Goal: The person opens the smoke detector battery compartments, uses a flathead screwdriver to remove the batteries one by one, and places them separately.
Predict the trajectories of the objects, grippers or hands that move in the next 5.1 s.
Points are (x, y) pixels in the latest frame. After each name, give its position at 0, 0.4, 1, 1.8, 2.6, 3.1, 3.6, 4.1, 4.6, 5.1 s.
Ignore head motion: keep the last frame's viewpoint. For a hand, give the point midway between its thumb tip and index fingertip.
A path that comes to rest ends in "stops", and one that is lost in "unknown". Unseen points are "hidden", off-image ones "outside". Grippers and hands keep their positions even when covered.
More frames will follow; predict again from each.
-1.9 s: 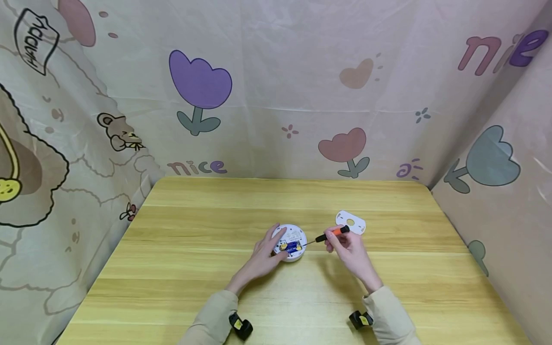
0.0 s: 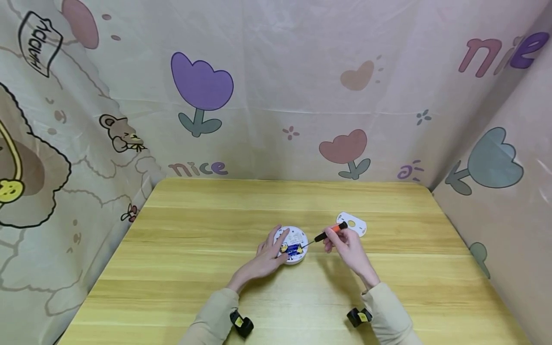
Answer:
orange and black screwdriver: (326, 235) (329, 234) (332, 236) (335, 235) (342, 234) (342, 234) (340, 238) stops
right hand: (319, 235) (324, 234) (327, 235) (331, 233) (339, 231) (339, 235) (336, 241) (339, 242) (338, 245) (338, 247)

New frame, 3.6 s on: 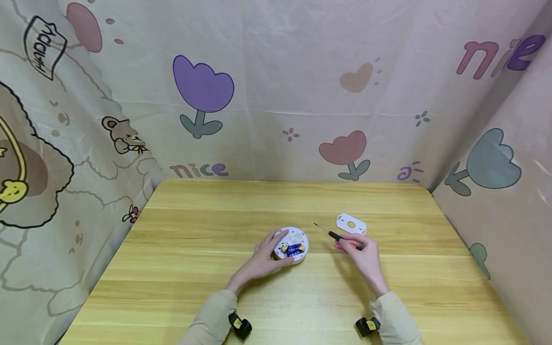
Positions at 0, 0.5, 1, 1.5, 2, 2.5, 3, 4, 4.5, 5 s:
right hand: (336, 241) (339, 243) (338, 246) (338, 248) (338, 248) (328, 242) (313, 250) (297, 254) stops

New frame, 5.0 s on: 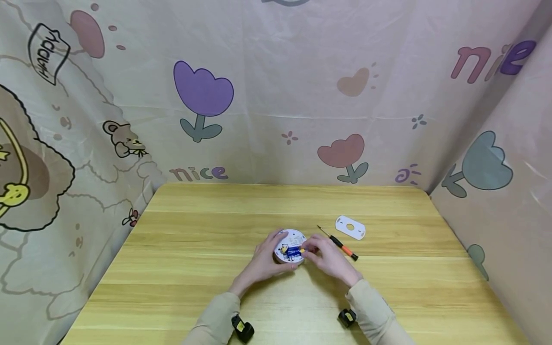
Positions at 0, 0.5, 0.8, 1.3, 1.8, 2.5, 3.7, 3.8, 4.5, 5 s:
blue and yellow battery: (296, 252) (300, 251) (306, 248) (326, 237) (342, 227) (342, 235) (338, 234) stops
right hand: (297, 256) (300, 254) (307, 251) (329, 240) (345, 233) (345, 240) (339, 243) (339, 243) (330, 242) (313, 249)

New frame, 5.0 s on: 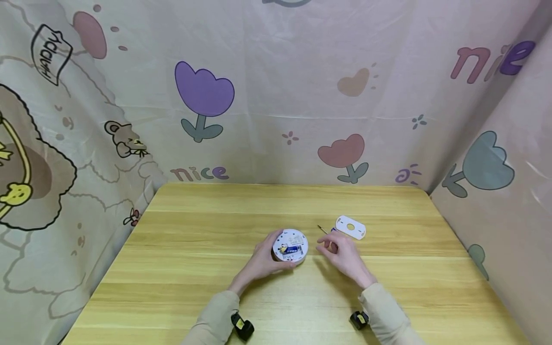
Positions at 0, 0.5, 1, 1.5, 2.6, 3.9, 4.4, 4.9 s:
blue and yellow battery: (289, 249) (289, 249) (290, 250) (291, 249) (292, 248) (335, 233) (348, 232) (349, 239)
right hand: (313, 249) (295, 255) (287, 254) (285, 254) (287, 253) (331, 239) (347, 237) (348, 243)

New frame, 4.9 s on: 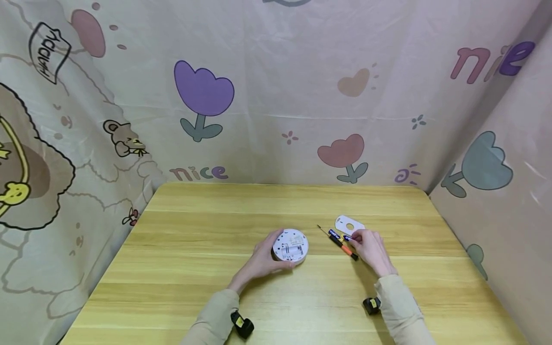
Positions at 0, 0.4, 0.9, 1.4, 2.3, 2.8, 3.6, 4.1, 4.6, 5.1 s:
right hand: (348, 243) (346, 243) (342, 242) (344, 242) (322, 250) (303, 241) (299, 242) (299, 244) (298, 247) (297, 249)

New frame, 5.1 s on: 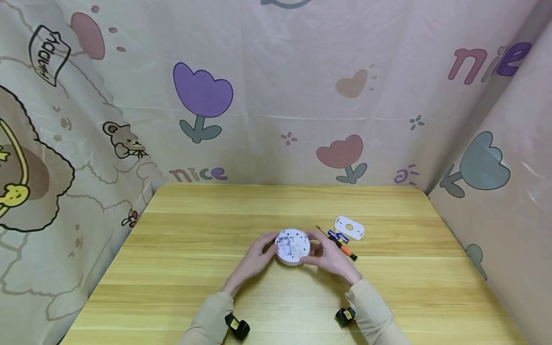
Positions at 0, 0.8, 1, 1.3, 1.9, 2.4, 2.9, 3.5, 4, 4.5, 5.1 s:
right hand: (296, 249) (292, 250) (292, 250) (300, 247) (343, 225) (356, 225) (351, 231) (350, 233) (352, 233) (354, 230) (344, 225)

